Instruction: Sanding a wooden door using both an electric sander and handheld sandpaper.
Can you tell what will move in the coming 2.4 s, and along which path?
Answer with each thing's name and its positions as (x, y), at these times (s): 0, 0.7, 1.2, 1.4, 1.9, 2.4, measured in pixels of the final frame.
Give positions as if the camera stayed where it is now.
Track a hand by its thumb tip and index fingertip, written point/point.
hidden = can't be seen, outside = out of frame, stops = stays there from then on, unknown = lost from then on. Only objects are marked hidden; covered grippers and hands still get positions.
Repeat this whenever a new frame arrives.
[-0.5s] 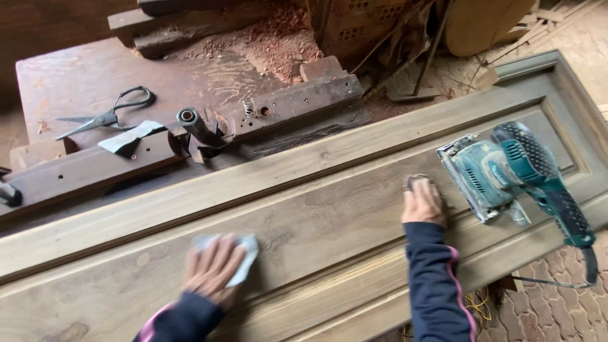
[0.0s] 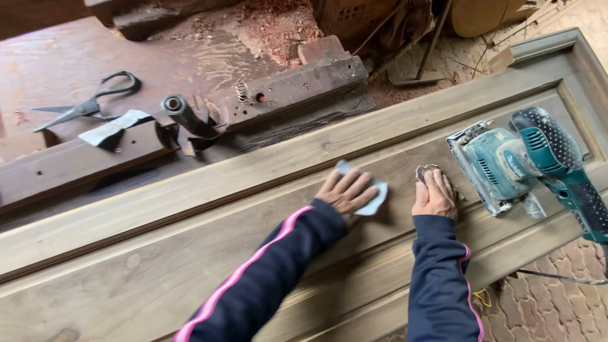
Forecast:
light blue folded sandpaper: (362, 188) (103, 293) (220, 221) (308, 191) (340, 179) (315, 187)
worn brown sandpaper piece: (433, 180) (309, 190) (379, 211) (378, 208) stops
left hand: (356, 211)/(372, 187) (115, 317)/(116, 281) (244, 230)/(236, 207) (324, 199)/(320, 178) (336, 185)/(335, 175) (318, 200)/(322, 181)
right hand: (419, 182)/(427, 173) (292, 207)/(292, 190) (363, 220)/(368, 203) (365, 217)/(369, 201) stops

